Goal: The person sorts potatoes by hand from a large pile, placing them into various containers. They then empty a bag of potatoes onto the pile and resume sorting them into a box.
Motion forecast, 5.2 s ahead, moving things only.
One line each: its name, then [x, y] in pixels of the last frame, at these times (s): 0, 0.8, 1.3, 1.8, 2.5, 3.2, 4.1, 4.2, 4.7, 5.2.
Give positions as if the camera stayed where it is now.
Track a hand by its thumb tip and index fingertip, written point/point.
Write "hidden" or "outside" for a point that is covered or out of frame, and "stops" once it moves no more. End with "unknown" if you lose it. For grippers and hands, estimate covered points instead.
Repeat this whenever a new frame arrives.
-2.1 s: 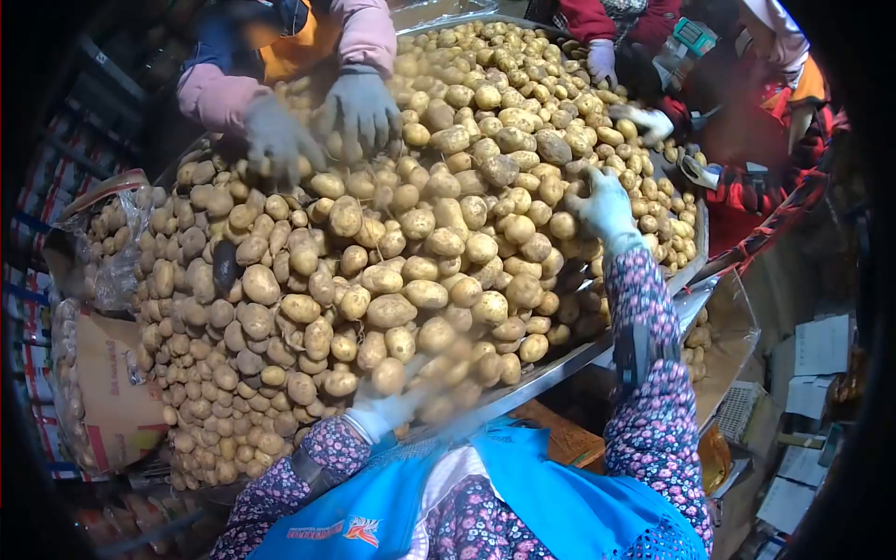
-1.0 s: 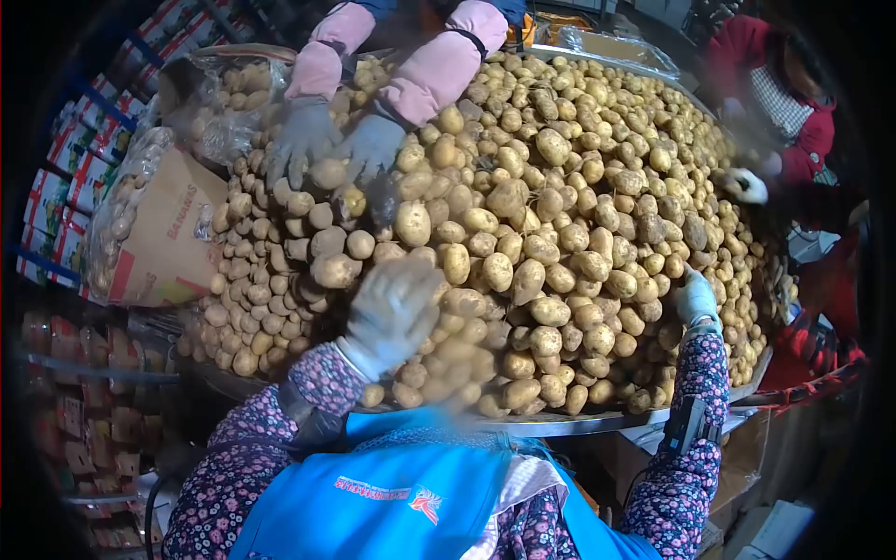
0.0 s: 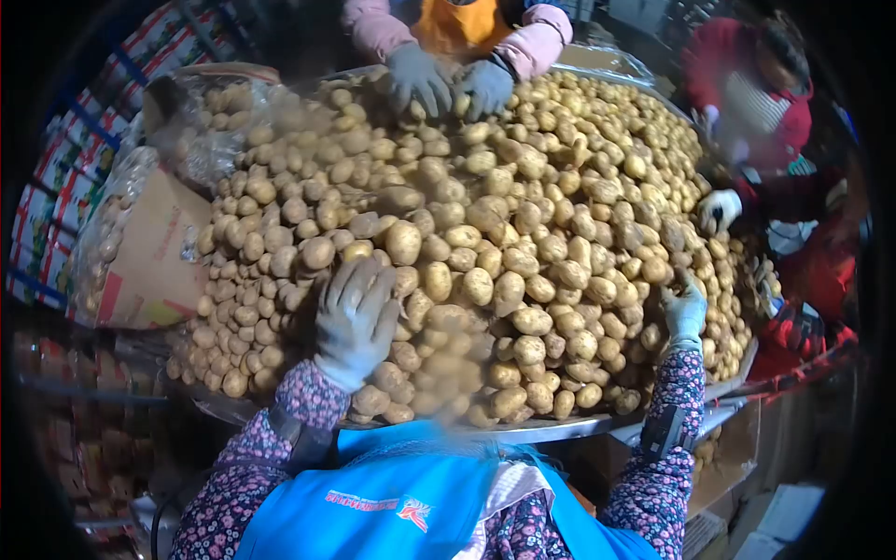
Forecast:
round yellow potato: hidden [480, 400] [456, 387] [466, 368] [513, 175] [525, 296] [537, 362] [532, 364] [569, 378] [616, 438]
oval yellow potato: hidden hidden [453, 421] [461, 399] [521, 203] [517, 336] [522, 396] [518, 399] [554, 417] [591, 468]
large tan potato: hidden hidden hidden hidden hidden [666, 289] [561, 381] [561, 387] [593, 405] [620, 466]
left hand: [395, 307]/[397, 272] [464, 375]/[523, 391] [442, 347]/[497, 388] [460, 323]/[515, 358] [504, 152]/[534, 172] [504, 263]/[562, 294] [532, 327]/[562, 361] [529, 328]/[556, 368] [568, 337]/[606, 382] [631, 404]/[639, 452]
right hand: [661, 287]/[677, 266] [498, 432]/[515, 398] [527, 376]/[520, 349] [593, 314]/[602, 265] [634, 206]/[648, 166] [674, 310]/[678, 271] [586, 363]/[582, 352] [599, 355]/[591, 349] [600, 439]/[619, 406] [590, 490]/[622, 471]

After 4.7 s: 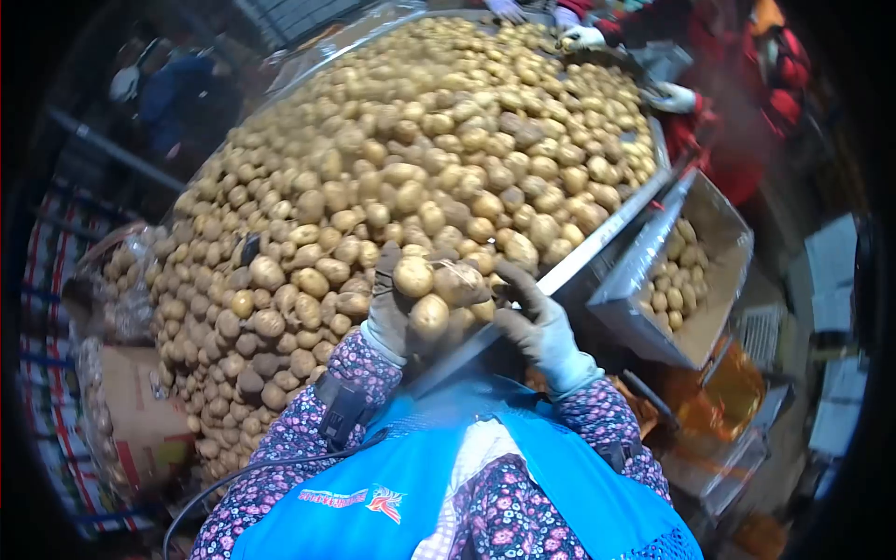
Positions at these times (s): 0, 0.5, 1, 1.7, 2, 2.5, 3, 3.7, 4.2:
round yellow potato: [413, 276] [527, 299] [582, 324] hidden hidden hidden hidden hidden hidden
oval yellow potato: [428, 316] [525, 342] [569, 354] hidden hidden hidden hidden hidden hidden
large tan potato: [459, 283] [561, 322] [644, 387] hidden hidden hidden hidden hidden hidden
left hand: [382, 244]/[455, 256] [513, 259]/[571, 295] [584, 289]/[605, 326] [517, 296]/[522, 285] [470, 283]/[474, 253] [500, 222]/[515, 183] [493, 199]/[501, 193] [306, 215]/[318, 200] [424, 308]/[437, 290]
right hand: [499, 308]/[499, 267] [570, 364]/[593, 327] [642, 405]/[647, 371] [710, 355]/[708, 339] [549, 280]/[555, 229] [533, 258]/[548, 190] [495, 240]/[534, 186] [468, 199]/[465, 169] [524, 152]/[521, 127]

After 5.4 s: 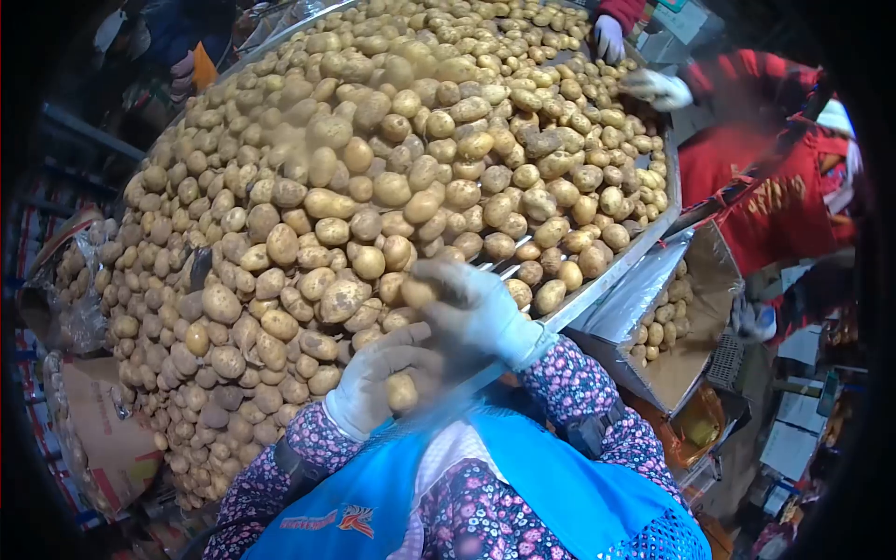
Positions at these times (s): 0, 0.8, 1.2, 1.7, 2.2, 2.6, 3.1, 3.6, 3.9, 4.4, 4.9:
oblong yellow potato: hidden hidden hidden hidden hidden [470, 179] [403, 340] [397, 349] stops
left hand: [405, 358]/[430, 343] [434, 318]/[445, 289] [430, 317]/[441, 292] [437, 327]/[451, 305] [441, 333]/[453, 311] [427, 307]/[426, 269] [402, 331]/[422, 306] [392, 298]/[423, 301] stops
right hand: [430, 304]/[423, 267] [520, 178]/[509, 153] [539, 137]/[535, 112] [523, 197]/[508, 174] [533, 77]/[536, 51] [468, 190]/[473, 158] [599, 240]/[606, 221] [610, 196]/[618, 168] [581, 247]/[602, 216] [559, 200]/[552, 179] [600, 199]/[604, 172]

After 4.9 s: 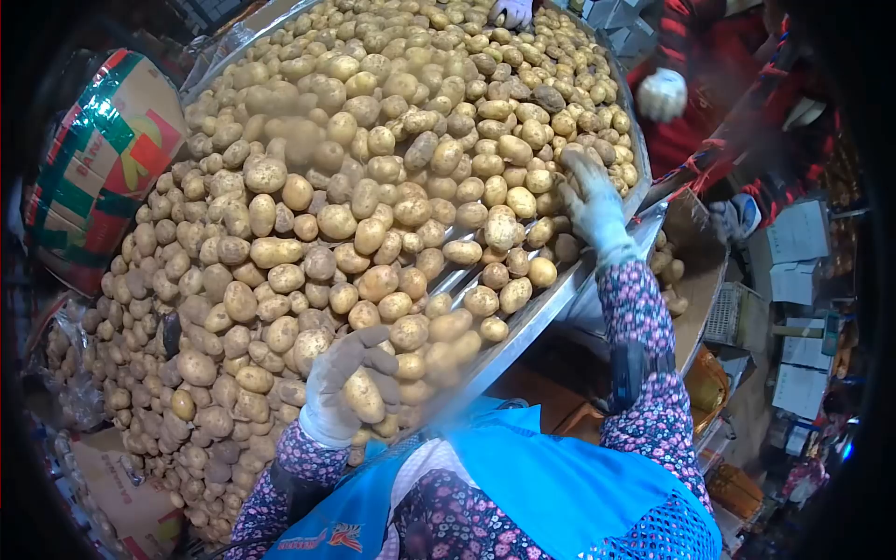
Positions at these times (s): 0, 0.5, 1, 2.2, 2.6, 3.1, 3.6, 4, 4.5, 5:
oblong yellow potato: [363, 396] [358, 395] [350, 415] [317, 414] [567, 317] hidden hidden hidden hidden hidden
left hand: [345, 345]/[379, 335] [341, 344]/[375, 335] [349, 379]/[369, 362] [281, 401]/[296, 363] [458, 420]/[445, 340] [408, 364]/[401, 336] [402, 352]/[396, 333] [398, 349]/[394, 334] stops
right hand: [561, 190]/[561, 159] [523, 231]/[516, 211] [520, 258]/[506, 220] [334, 366]/[326, 336] [555, 343]/[553, 299] [623, 242]/[622, 226] [526, 159]/[512, 136] [567, 100]/[572, 101] [423, 212]/[399, 187] [474, 132]/[473, 119]

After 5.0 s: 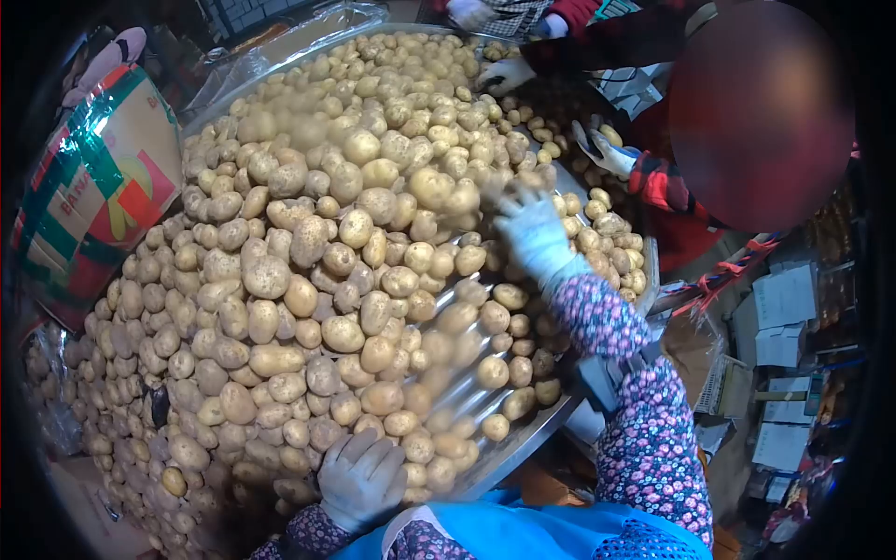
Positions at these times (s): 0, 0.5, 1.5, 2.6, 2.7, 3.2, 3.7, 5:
right hand: [495, 241]/[495, 224] [414, 290]/[380, 260] [508, 187]/[507, 160] [452, 332]/[439, 299] [473, 277]/[467, 253] [468, 130]/[466, 114] [481, 207]/[479, 189] [462, 239]/[457, 211]

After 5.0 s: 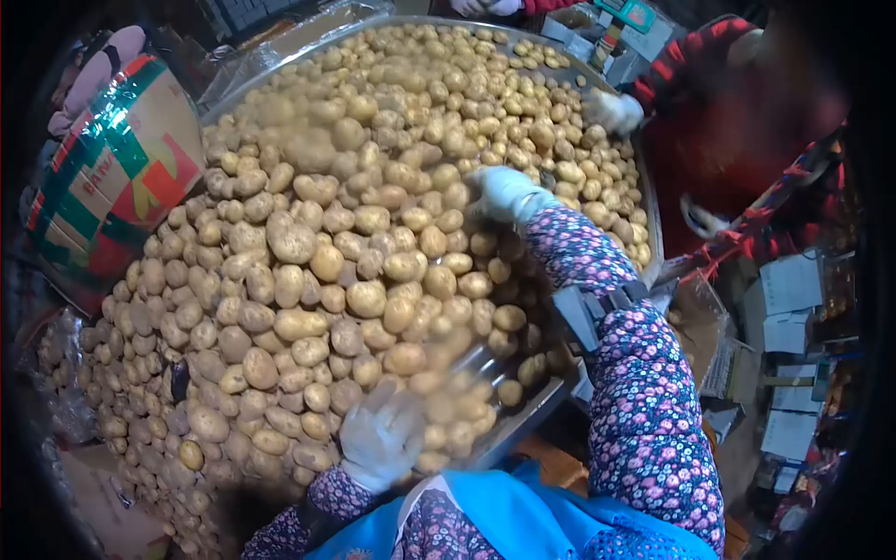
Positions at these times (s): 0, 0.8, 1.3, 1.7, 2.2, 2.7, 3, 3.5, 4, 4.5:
right hand: [475, 210]/[470, 185] [698, 379]/[698, 373] [639, 403]/[641, 384] [635, 403]/[631, 376] [660, 315]/[663, 291] [672, 413]/[665, 394] [647, 409]/[655, 372] [605, 238]/[633, 223] [462, 344]/[456, 299] [615, 232]/[617, 212]

